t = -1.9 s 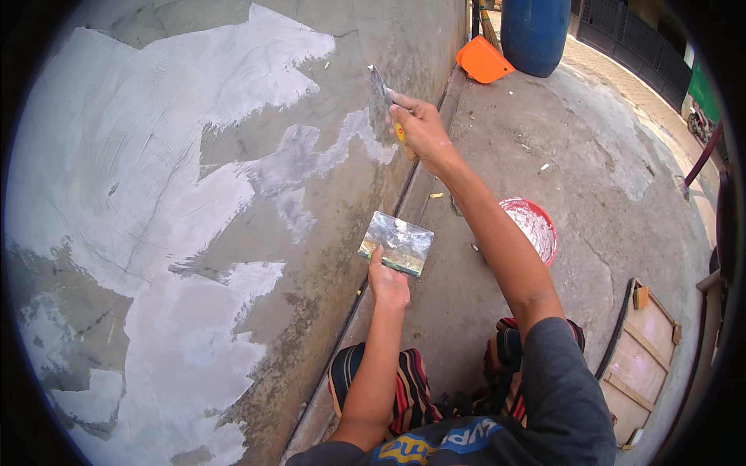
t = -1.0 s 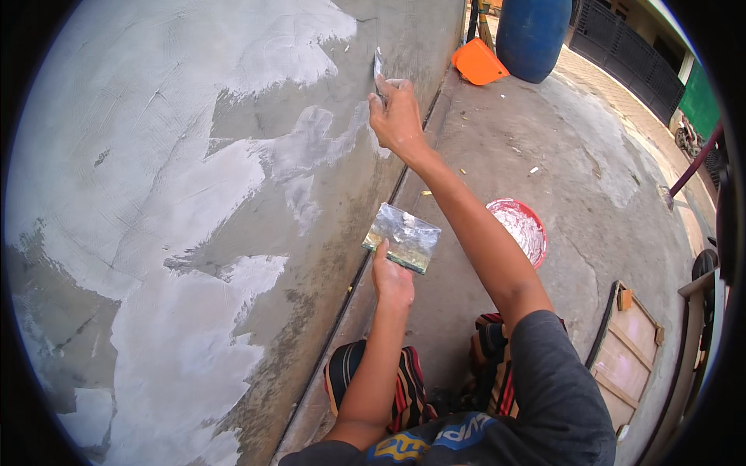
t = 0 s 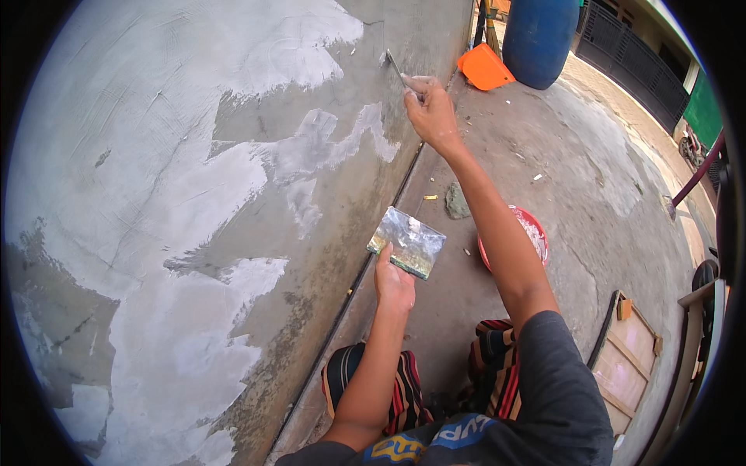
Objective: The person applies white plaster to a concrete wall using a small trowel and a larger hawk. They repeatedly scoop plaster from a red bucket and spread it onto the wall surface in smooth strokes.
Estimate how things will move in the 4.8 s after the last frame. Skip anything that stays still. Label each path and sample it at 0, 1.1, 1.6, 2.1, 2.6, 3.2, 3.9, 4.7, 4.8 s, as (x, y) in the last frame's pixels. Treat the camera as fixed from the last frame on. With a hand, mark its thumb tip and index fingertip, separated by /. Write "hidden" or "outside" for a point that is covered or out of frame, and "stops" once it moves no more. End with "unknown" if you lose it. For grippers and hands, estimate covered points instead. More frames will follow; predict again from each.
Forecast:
narrow putty knife with yellow handle: (406, 86) (407, 94) (412, 84) (403, 97) (410, 89) (370, 131) (396, 100) (416, 103) (405, 95)
right hand: (402, 94)/(404, 76) (406, 106)/(401, 88) (410, 93)/(407, 75) (403, 105)/(401, 90) (408, 100)/(405, 90) (371, 136)/(373, 115) (394, 112)/(392, 95) (412, 110)/(406, 94) (407, 103)/(402, 88)

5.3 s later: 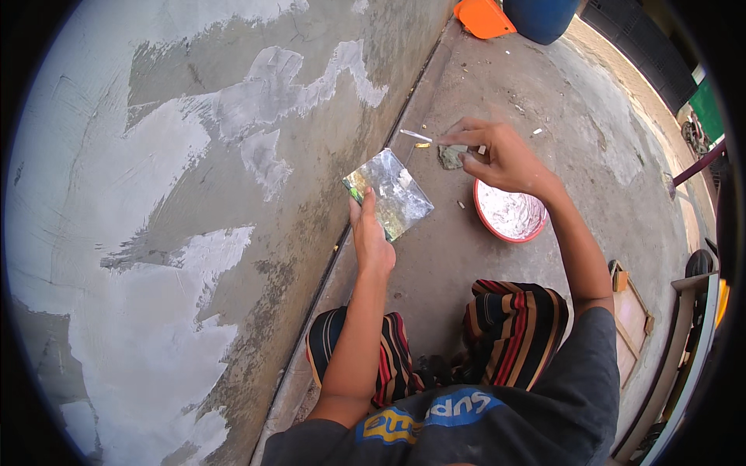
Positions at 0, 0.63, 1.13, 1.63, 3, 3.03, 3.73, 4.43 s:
narrow putty knife with yellow handle: (449, 144) (444, 194) (451, 215) (418, 100) (303, 81) (299, 81) (313, 51) (315, 123)
wide rectangular metal scraper (hawk): (388, 193) (388, 192) (391, 192) (387, 201) (404, 200) (403, 201) (394, 200) (389, 210)
left hand: (369, 188)/(368, 181) (377, 186)/(375, 177) (381, 190)/(381, 178) (363, 196)/(376, 187) (365, 202)/(379, 189) (364, 202)/(378, 189) (369, 196)/(383, 186) (367, 194)/(378, 185)
right hand: (471, 159)/(443, 139) (467, 211)/(443, 194) (474, 223)/(451, 214) (430, 90)/(403, 82) (309, 122)/(309, 59) (307, 124)/(307, 59) (330, 80)/(304, 31) (337, 147)/(305, 103)

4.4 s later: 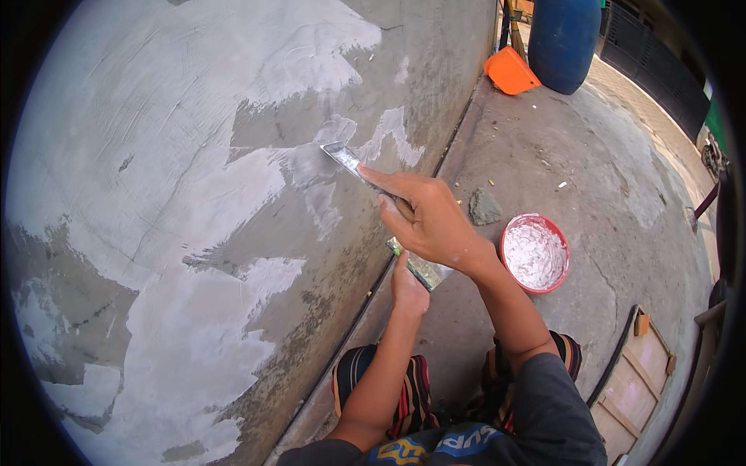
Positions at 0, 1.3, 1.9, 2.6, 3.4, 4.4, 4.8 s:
narrow putty knife with yellow handle: (369, 179) (398, 121) (386, 136) (414, 98) (396, 93) (400, 67) (419, 81)
right hand: (386, 201)/(363, 163) (408, 144)/(397, 113) (395, 152)/(385, 118) (417, 120)/(410, 88) (398, 113)/(394, 85) (397, 85)/(398, 59) (423, 98)/(416, 73)

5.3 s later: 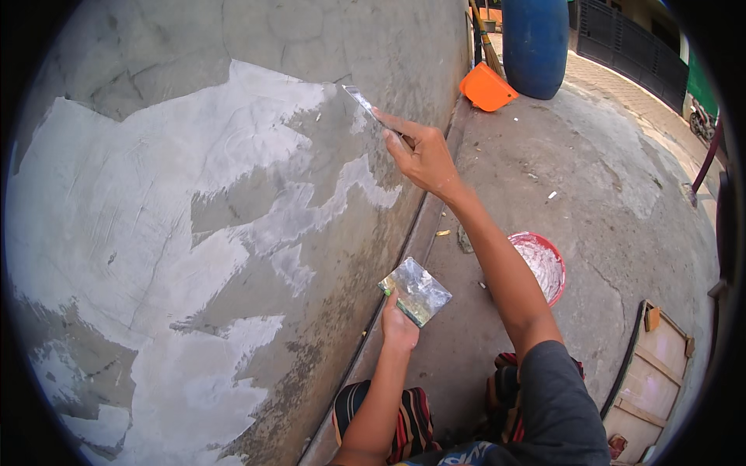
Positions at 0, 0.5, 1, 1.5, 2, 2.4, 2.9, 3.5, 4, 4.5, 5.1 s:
narrow putty knife with yellow handle: (380, 120) (368, 108) (379, 116) (366, 112) (372, 108) (371, 104) (373, 132) (385, 111) (373, 99) (390, 87) (394, 104)
right hand: (387, 139)/(377, 114) (376, 128)/(370, 101) (387, 129)/(377, 109) (372, 116)/(367, 104) (375, 115)/(371, 102) (380, 123)/(370, 104) (382, 144)/(374, 120) (396, 125)/(388, 108) (374, 110)/(371, 92) (396, 95)/(387, 83) (393, 111)/(386, 102)

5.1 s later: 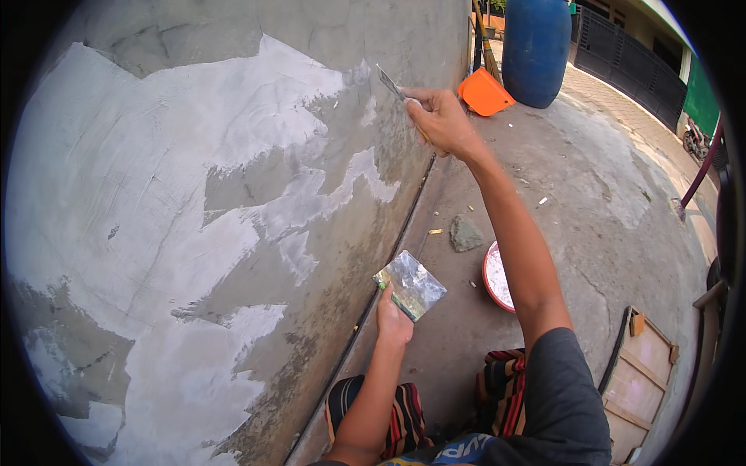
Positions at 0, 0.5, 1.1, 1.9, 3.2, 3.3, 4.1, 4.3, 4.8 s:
narrow putty knife with yellow handle: (404, 100) (380, 124) (391, 119) (388, 111) (402, 107) (397, 110) (390, 129) (403, 123) (395, 127)
right hand: (404, 107)/(396, 97) (386, 130)/(384, 118) (405, 131)/(394, 110) (399, 124)/(387, 104) (406, 120)/(400, 101) (402, 124)/(397, 104) (398, 143)/(390, 124) (410, 137)/(402, 120) (403, 138)/(394, 121)

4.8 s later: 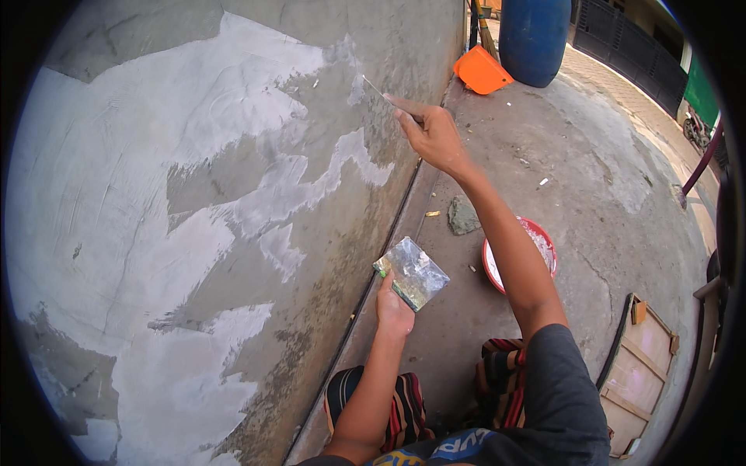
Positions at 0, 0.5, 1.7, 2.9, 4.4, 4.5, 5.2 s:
narrow putty knife with yellow handle: (389, 103) (389, 112) (394, 116) (410, 147) (505, 289) (510, 286) (497, 298)
wide rectangular metal scraper (hawk): (411, 273) (418, 272) hidden (405, 272) (418, 279) (420, 282) (419, 286)
right hand: (398, 115)/(388, 96) (387, 118)/(383, 105) (412, 134)/(388, 112) (421, 159)/(409, 142) (508, 298)/(499, 298) (515, 290)/(507, 299) (500, 294)/(501, 306)

